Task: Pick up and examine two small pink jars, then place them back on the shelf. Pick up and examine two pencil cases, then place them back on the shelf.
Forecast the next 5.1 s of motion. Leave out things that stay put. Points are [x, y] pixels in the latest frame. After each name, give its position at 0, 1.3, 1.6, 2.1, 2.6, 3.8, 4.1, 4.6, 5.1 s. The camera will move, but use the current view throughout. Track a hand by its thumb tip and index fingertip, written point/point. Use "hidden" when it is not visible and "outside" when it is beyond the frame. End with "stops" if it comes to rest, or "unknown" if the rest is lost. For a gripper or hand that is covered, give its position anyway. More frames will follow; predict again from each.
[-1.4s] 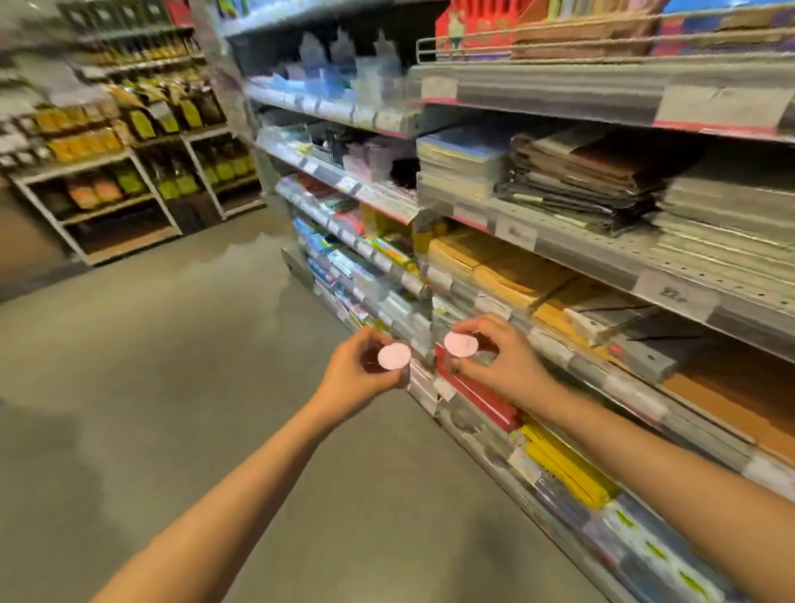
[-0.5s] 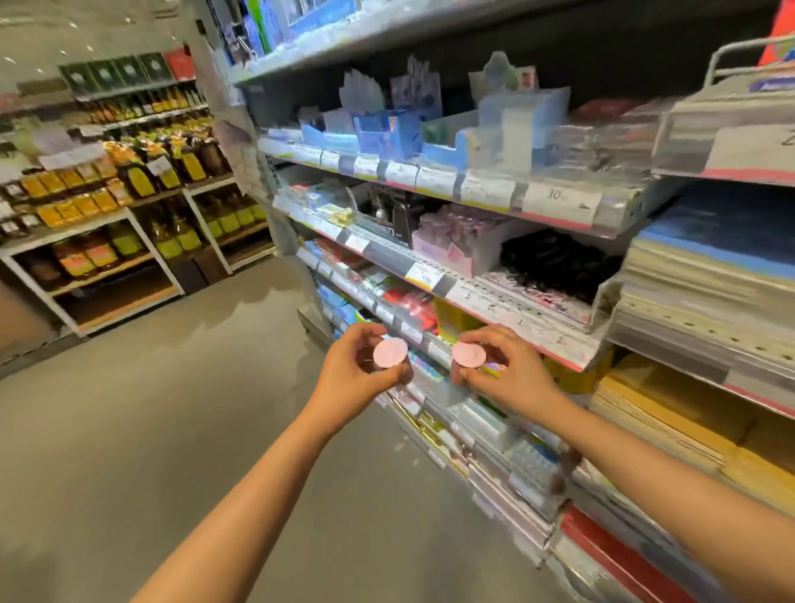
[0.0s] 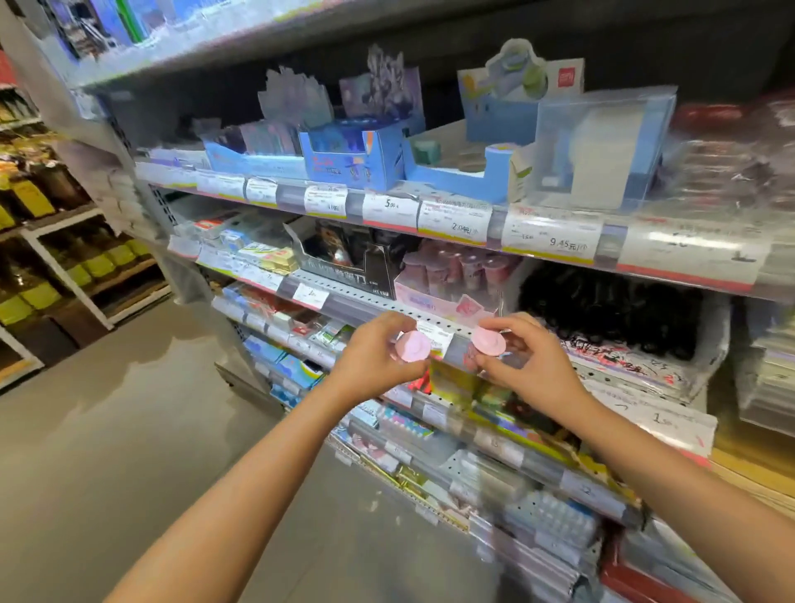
small pink jar: [411, 347] [410, 323] [409, 302] [420, 298] [479, 271] [480, 279] [480, 279] hidden hidden
small pink jar: [486, 346] [462, 279] [457, 275] [457, 272] [457, 272] [457, 272] [457, 272] hidden hidden
left hand: [429, 363]/[419, 333] [410, 335]/[410, 320] [416, 314]/[416, 303] [427, 294]/[435, 301] [431, 314]/[456, 274] [440, 300]/[459, 280] [508, 338]/[515, 330] outside outside
right hand: [473, 359]/[476, 327] [457, 281]/[455, 264] [459, 280]/[452, 251] [410, 315]/[417, 289] [465, 283]/[481, 260] [500, 291]/[504, 271] [574, 339]/[584, 324] outside unknown

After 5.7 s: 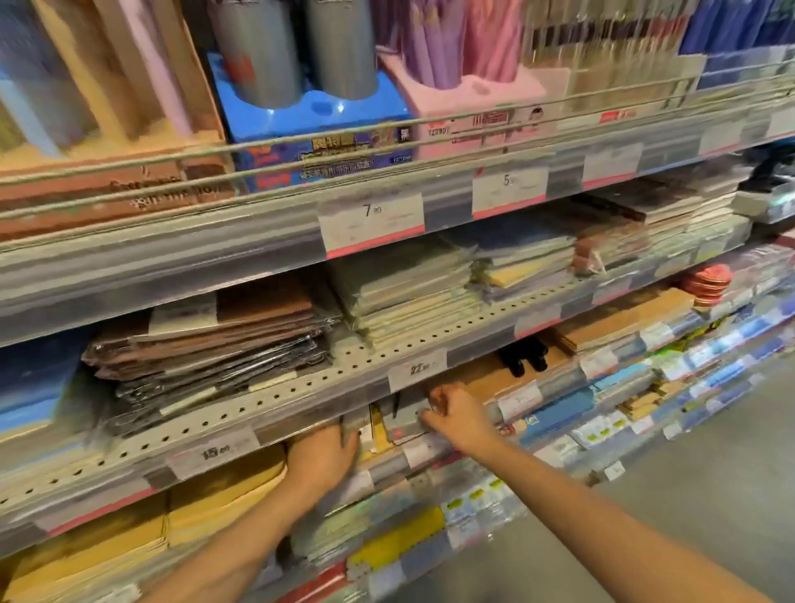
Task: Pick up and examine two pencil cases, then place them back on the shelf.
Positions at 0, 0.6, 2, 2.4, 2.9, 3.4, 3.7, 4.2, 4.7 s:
white pen box: [358, 425] [360, 432] outside hidden hidden hidden hidden hidden hidden
gray pen box: [405, 413] [401, 416] outside outside hidden hidden hidden hidden hidden
left hand: [354, 421]/[348, 444] [382, 410]/[351, 434] outside unknown
right hand: [419, 410]/[431, 409] [390, 404]/[416, 413] outside outside unknown

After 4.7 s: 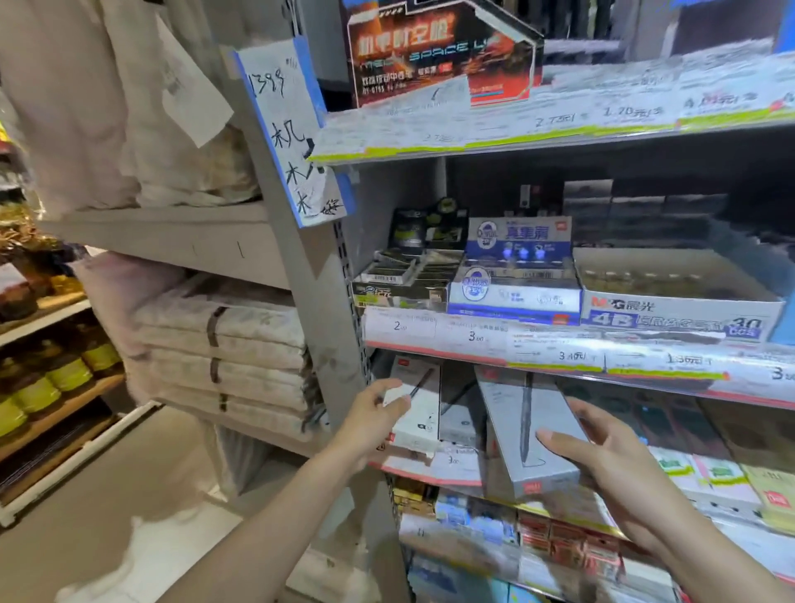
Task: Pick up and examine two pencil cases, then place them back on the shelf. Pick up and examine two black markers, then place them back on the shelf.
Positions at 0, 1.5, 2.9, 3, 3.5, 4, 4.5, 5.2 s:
white pen box: [414, 402] [395, 381] [385, 401] [385, 401] hidden hidden hidden hidden
gray pen box: [529, 423] [446, 397] [438, 408] [438, 408] hidden hidden hidden hidden
left hand: [415, 395]/[407, 381] [443, 435]/[442, 387] [533, 485]/[524, 481] [581, 519]/[572, 514] unknown
right hand: [536, 430]/[542, 397] [448, 434]/[467, 388] [569, 515]/[586, 496] [625, 563]/[643, 543] unknown

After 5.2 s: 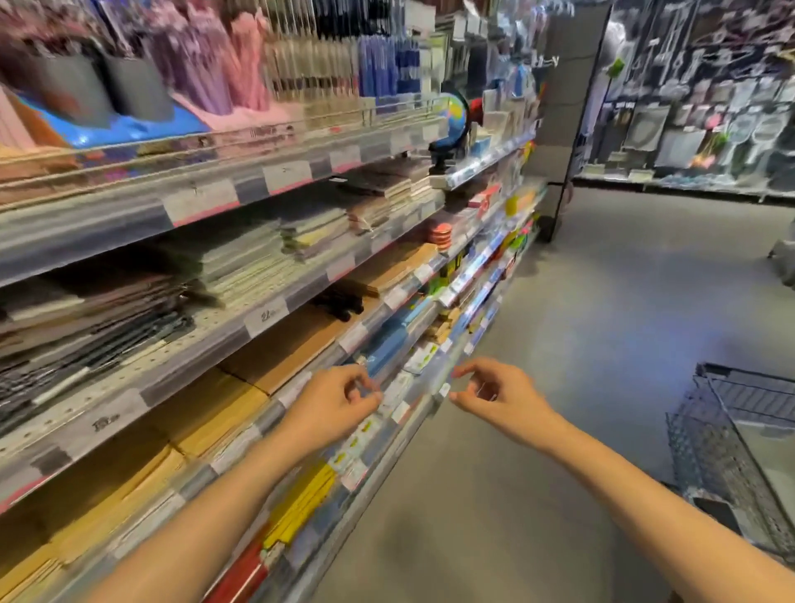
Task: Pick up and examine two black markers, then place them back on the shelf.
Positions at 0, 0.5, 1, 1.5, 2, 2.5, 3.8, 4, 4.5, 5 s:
pair of black markers: [334, 306] [334, 306] [334, 306] [340, 305] [339, 310] [338, 315] outside outside hidden hidden
pair of black markers: [352, 300] [352, 300] [352, 300] [352, 303] [355, 298] [359, 293] outside outside hidden outside
left hand: [382, 393]/[375, 399] [364, 322]/[361, 321] [349, 304]/[342, 309] [348, 294]/[343, 311] [339, 307]/[336, 314] [343, 310]/[344, 304] outside outside unknown
right hand: [449, 395]/[449, 381] [396, 303]/[397, 298] [369, 295]/[365, 292] [352, 301]/[351, 302] [346, 305]/[343, 303] [356, 298]/[355, 296] outside outside unknown

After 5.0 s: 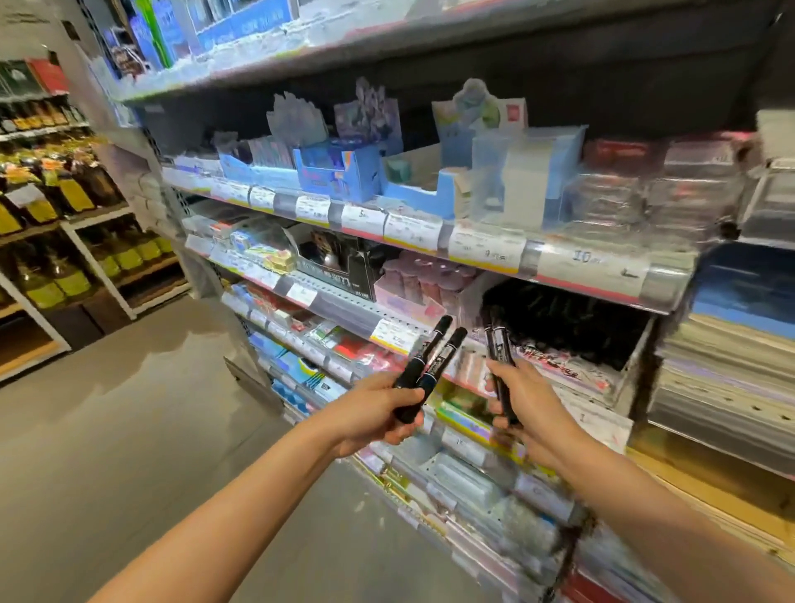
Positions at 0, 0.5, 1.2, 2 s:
pair of black markers: [430, 367] [514, 313] hidden hidden
pair of black markers: [501, 364] [559, 320] hidden hidden
left hand: [423, 395]/[422, 397] [512, 327]/[505, 313] [541, 313]/[546, 309] [533, 332]/[544, 316]
right hand: [484, 362]/[494, 374] [552, 327]/[556, 339] [558, 329]/[568, 323] [571, 342]/[581, 312]

